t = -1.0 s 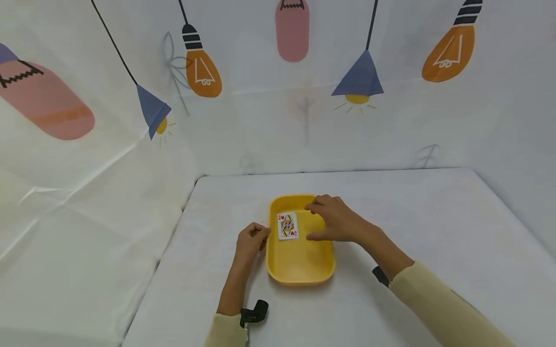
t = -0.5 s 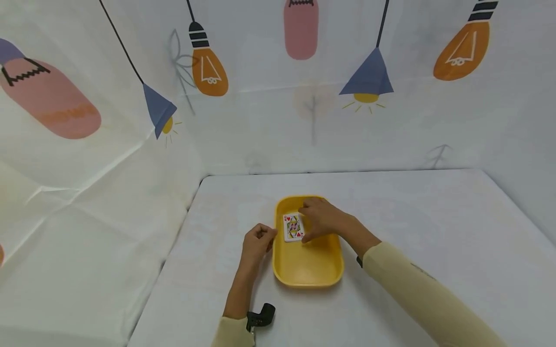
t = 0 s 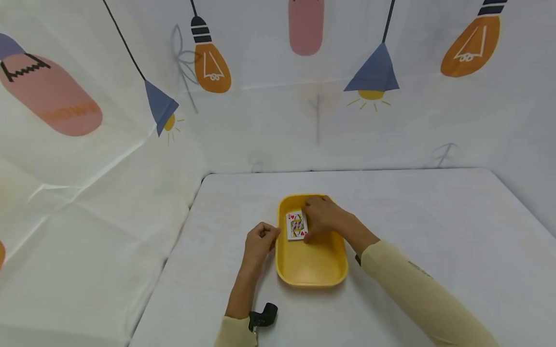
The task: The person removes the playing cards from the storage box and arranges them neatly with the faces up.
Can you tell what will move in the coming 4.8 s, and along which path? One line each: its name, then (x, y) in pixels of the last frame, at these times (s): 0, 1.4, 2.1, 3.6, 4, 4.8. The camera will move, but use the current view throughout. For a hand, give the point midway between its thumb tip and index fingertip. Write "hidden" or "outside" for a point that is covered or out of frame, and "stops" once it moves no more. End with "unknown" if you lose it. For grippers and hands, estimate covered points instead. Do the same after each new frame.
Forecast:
queen of hearts card: (297, 226) (355, 221) stops
six of hearts card: hidden (297, 227) (297, 227) (300, 220) (327, 209) (379, 219)
right hand: (305, 230) (364, 226) (343, 215) (307, 225) (336, 214) (390, 226)

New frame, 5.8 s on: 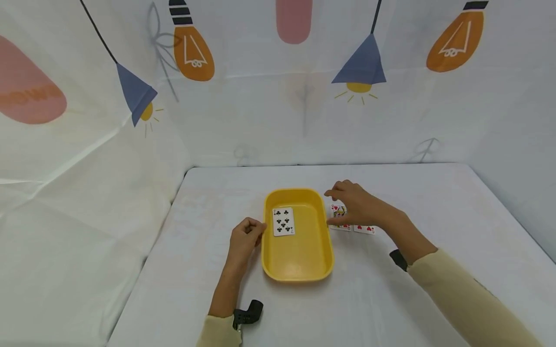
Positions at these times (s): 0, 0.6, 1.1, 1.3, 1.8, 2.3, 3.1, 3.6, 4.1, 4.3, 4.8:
seven of clubs card: (283, 222) (283, 222) (283, 220) (286, 217) (315, 208) (364, 208) (389, 219) stops
right hand: (329, 212) (290, 222) (290, 225) (293, 221) (323, 211) (375, 212) (399, 222) (365, 210) (307, 220) (295, 223) (290, 224)

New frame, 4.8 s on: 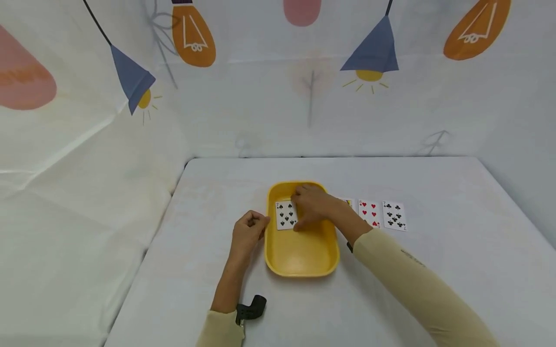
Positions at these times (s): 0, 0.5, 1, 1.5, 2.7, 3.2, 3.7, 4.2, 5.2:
seven of spades card: (286, 215) (294, 211) (339, 204) (400, 209) (422, 216) stops
six of diamonds card: hidden (288, 215) (288, 215) (288, 215) (288, 215) (288, 215) (288, 215) (289, 215) (331, 208)
right hand: (294, 219) (300, 215) (347, 208) (412, 214) (405, 208) (335, 211) (297, 218) (294, 220) (340, 213)

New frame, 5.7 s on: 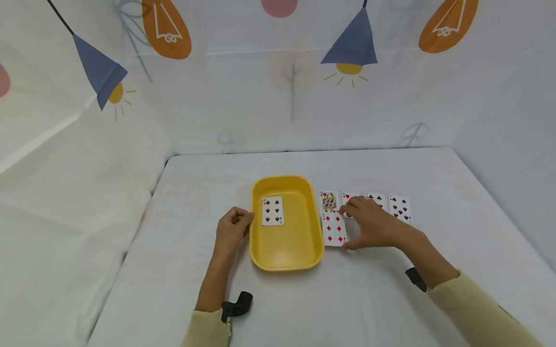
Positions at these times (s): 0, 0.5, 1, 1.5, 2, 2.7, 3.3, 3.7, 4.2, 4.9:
six of spades card: (273, 211) (273, 211) (273, 211) (273, 211) (272, 210) (310, 202) (355, 228) (356, 238) stops
right hand: (344, 234) (342, 238) (313, 216) (279, 213) (279, 215) (318, 207) (365, 234) (367, 243) (346, 222) (283, 212)

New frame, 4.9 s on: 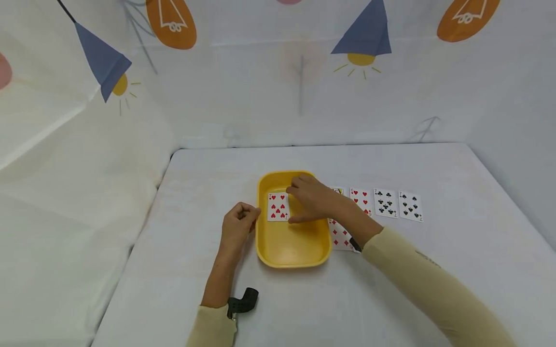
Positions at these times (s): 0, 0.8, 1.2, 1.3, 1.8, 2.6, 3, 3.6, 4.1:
seven of hearts card: (278, 206) (278, 206) (287, 200) (298, 200) (359, 211) (393, 237) (389, 232) stops
right hand: (290, 209) (287, 210) (296, 204) (307, 203) (372, 219) (407, 243) (398, 230) (326, 212) (288, 208)

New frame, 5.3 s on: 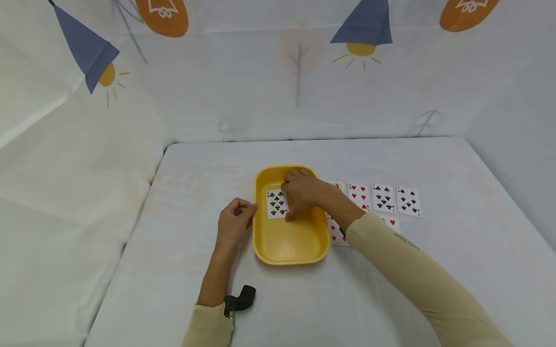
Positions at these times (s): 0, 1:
eight of clubs card: (277, 203) (323, 198)
right hand: (284, 207) (334, 202)

